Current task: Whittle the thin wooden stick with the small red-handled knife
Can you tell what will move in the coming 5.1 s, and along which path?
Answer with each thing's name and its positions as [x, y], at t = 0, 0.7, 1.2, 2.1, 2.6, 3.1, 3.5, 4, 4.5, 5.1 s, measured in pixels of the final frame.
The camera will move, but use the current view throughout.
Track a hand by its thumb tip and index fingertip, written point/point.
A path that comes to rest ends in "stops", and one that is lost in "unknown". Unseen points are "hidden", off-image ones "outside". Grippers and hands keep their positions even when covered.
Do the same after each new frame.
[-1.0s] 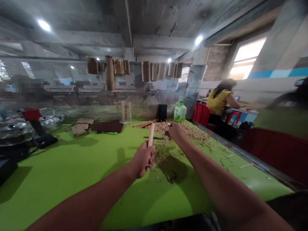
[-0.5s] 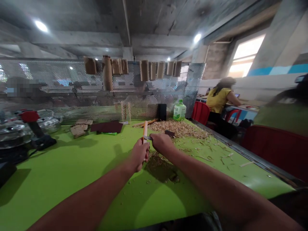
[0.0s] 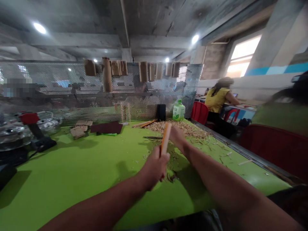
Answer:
thin flat wooden stick: [163, 151] [147, 143] [161, 150] [144, 146] [146, 147] [148, 150] [145, 147] [148, 148] [153, 151] [148, 148]
small whittling knife: [150, 138] [152, 138] [153, 137] [156, 134] [151, 137] [164, 129] [148, 138] [151, 137] [167, 128] [152, 135]
left hand: [167, 154]/[166, 150] [152, 146]/[153, 144] [166, 156]/[165, 154] [150, 143]/[151, 142] [151, 142]/[151, 143] [155, 146]/[156, 146] [149, 144]/[150, 143] [151, 144]/[152, 144] [161, 150]/[161, 149] [152, 146]/[153, 146]
right hand: [168, 130]/[167, 132] [155, 138]/[155, 140] [169, 130]/[168, 131] [156, 135]/[154, 134] [154, 137]/[154, 139] [165, 131]/[164, 131] [153, 139]/[152, 141] [155, 136]/[154, 138] [168, 130]/[167, 130] [156, 136]/[155, 137]

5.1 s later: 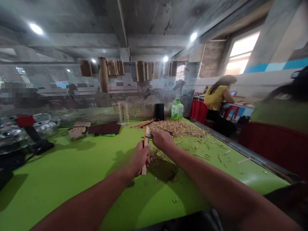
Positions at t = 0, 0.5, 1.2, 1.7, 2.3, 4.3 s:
thin flat wooden stick: [145, 149] [146, 150] [146, 151] [145, 150] [146, 152] [156, 157]
small whittling knife: [150, 135] [152, 132] [160, 130] [150, 135] [152, 132] hidden
left hand: [149, 146]/[151, 147] [151, 145]/[152, 146] [151, 147]/[152, 145] [151, 147]/[149, 148] [153, 149]/[152, 150] [164, 158]/[163, 152]
right hand: [154, 136]/[153, 137] [155, 132]/[154, 134] [161, 131]/[158, 131] [154, 135]/[153, 137] [156, 131]/[154, 132] unknown

